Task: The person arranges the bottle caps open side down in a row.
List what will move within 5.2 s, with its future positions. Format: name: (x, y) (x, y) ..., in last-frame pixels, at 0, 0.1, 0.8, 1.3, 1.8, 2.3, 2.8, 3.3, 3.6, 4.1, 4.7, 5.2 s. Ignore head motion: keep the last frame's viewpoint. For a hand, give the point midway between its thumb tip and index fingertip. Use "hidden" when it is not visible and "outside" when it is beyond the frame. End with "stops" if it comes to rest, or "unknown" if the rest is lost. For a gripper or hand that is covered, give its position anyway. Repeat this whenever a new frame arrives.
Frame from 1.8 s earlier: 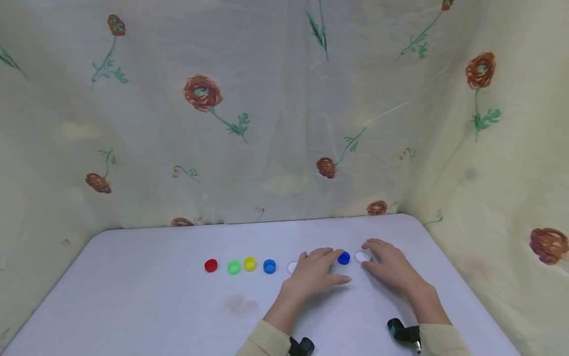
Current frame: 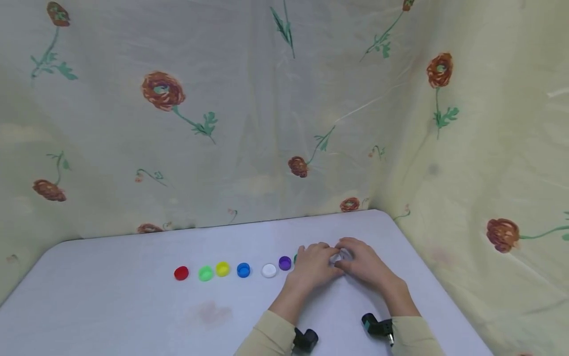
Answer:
left hand: (343, 254) (343, 254) (339, 250) (336, 251) (334, 250) stops

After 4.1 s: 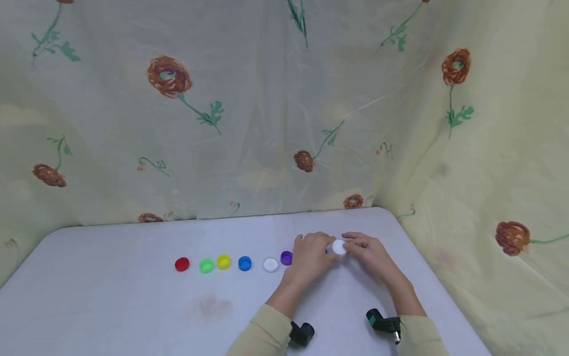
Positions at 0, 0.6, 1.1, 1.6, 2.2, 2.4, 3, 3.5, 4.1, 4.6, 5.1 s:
left hand: (341, 246) (339, 243) (339, 244) (337, 244) (335, 250) (335, 249) (329, 246) (321, 245) stops
right hand: (346, 243) (344, 244) (342, 242) (344, 244) (344, 246) (344, 246) (339, 244) (332, 244) (327, 247) (329, 246) (324, 245)

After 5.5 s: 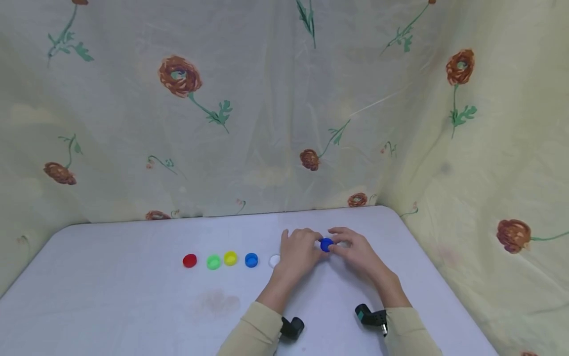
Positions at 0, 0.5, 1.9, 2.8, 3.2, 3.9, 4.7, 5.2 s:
left hand: (328, 240) (328, 238) (327, 245) (321, 243) (313, 245) (310, 247) (312, 242) (311, 242)
right hand: (332, 242) (332, 241) (331, 242) (330, 239) (322, 241) (314, 247) (313, 244) (313, 240)

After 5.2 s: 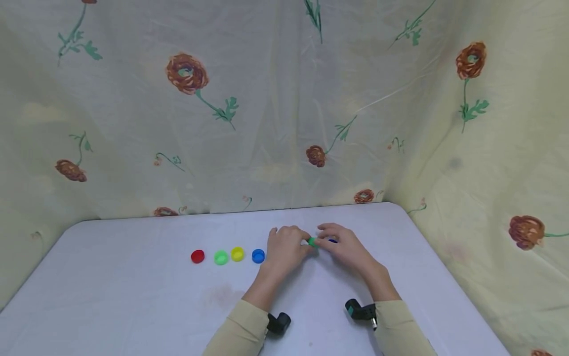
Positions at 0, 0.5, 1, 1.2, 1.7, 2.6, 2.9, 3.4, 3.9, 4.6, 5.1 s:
left hand: (317, 239) (315, 237) (316, 235) (318, 235) (319, 235) (320, 239) (320, 241) (317, 243) (308, 245) (301, 246) (302, 245)
right hand: (319, 237) (321, 236) (323, 235) (323, 236) (324, 234) (324, 236) (324, 242) (325, 242) (318, 242) (307, 246) (305, 244)

